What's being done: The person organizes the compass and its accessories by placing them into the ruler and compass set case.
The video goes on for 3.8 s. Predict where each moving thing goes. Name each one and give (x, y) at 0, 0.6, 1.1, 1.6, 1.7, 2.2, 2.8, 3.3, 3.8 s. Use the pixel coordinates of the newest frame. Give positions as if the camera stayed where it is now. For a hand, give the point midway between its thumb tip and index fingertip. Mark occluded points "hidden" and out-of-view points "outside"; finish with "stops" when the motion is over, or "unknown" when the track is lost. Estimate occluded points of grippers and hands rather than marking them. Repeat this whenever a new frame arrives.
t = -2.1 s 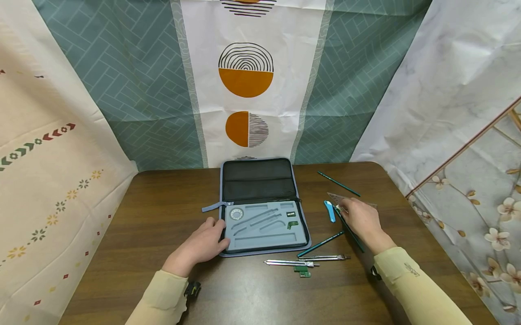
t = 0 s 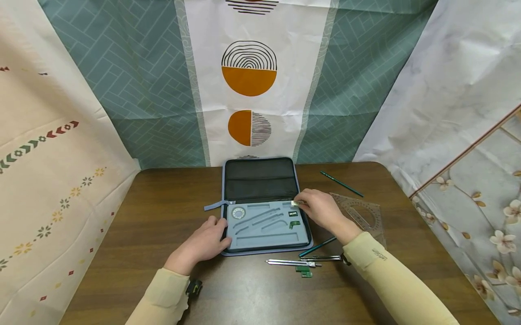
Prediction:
right hand: (294, 206) (287, 205) (286, 206) (287, 207) (288, 207) (288, 207) (289, 208) (299, 209) (314, 215)

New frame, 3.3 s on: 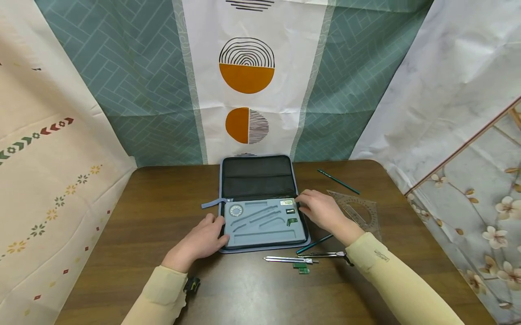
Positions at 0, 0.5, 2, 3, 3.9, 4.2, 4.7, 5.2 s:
silver metal compass: (323, 255) (323, 255) (322, 255) (322, 253) (319, 246) (314, 238) (305, 228) (295, 222)
right hand: (296, 206) (312, 212) (327, 251) (329, 255) (328, 246) (323, 237) (314, 228) (303, 222)

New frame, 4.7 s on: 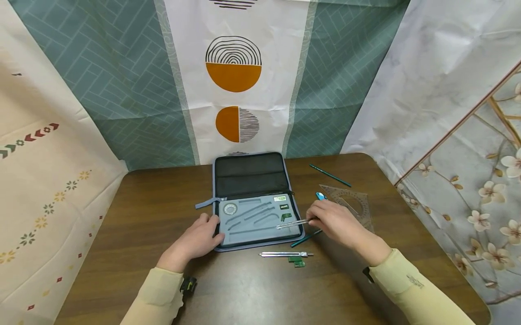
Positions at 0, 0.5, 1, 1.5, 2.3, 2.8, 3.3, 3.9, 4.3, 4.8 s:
silver metal compass: (298, 223) (287, 218) (274, 215) (264, 214) (254, 217) (251, 219) stops
right hand: (307, 222) (296, 217) (282, 213) (272, 212) (261, 214) (257, 216) stops

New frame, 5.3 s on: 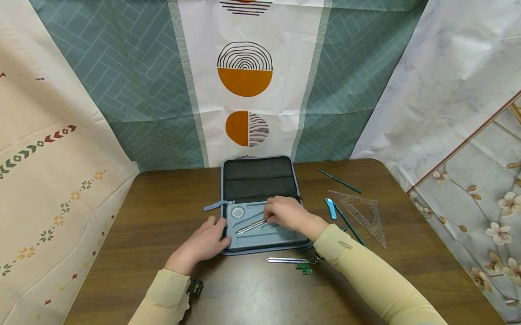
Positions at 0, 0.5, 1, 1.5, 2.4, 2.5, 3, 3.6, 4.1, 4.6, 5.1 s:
right hand: (265, 222) (267, 221) (279, 221) (290, 228) (305, 250) (305, 252) (307, 260) stops

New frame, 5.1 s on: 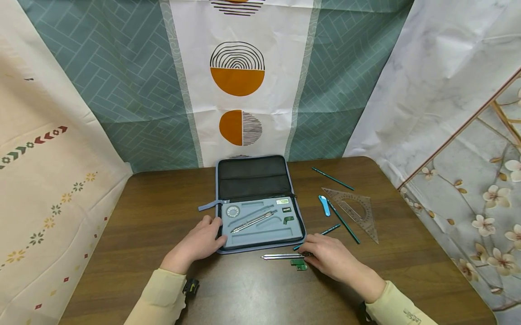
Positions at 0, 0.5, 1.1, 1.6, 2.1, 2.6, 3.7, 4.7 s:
silver metal compass: (287, 256) (288, 256) (288, 249) (283, 236) (275, 223) (263, 213) (253, 215) (251, 216)
right hand: (301, 258) (301, 256) (301, 247) (297, 234) (286, 220) (273, 211) (264, 210) (261, 212)

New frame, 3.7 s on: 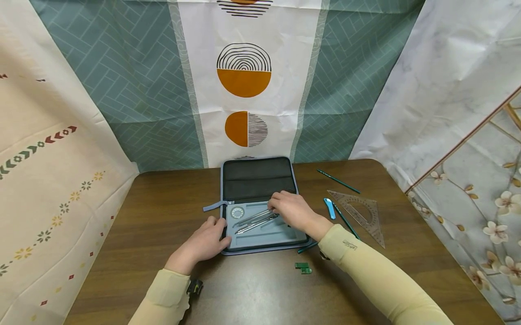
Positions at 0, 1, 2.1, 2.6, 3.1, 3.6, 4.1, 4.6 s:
right hand: (269, 211) (265, 213) (264, 214) (266, 213) (275, 212) (284, 221) (295, 238) (297, 259)

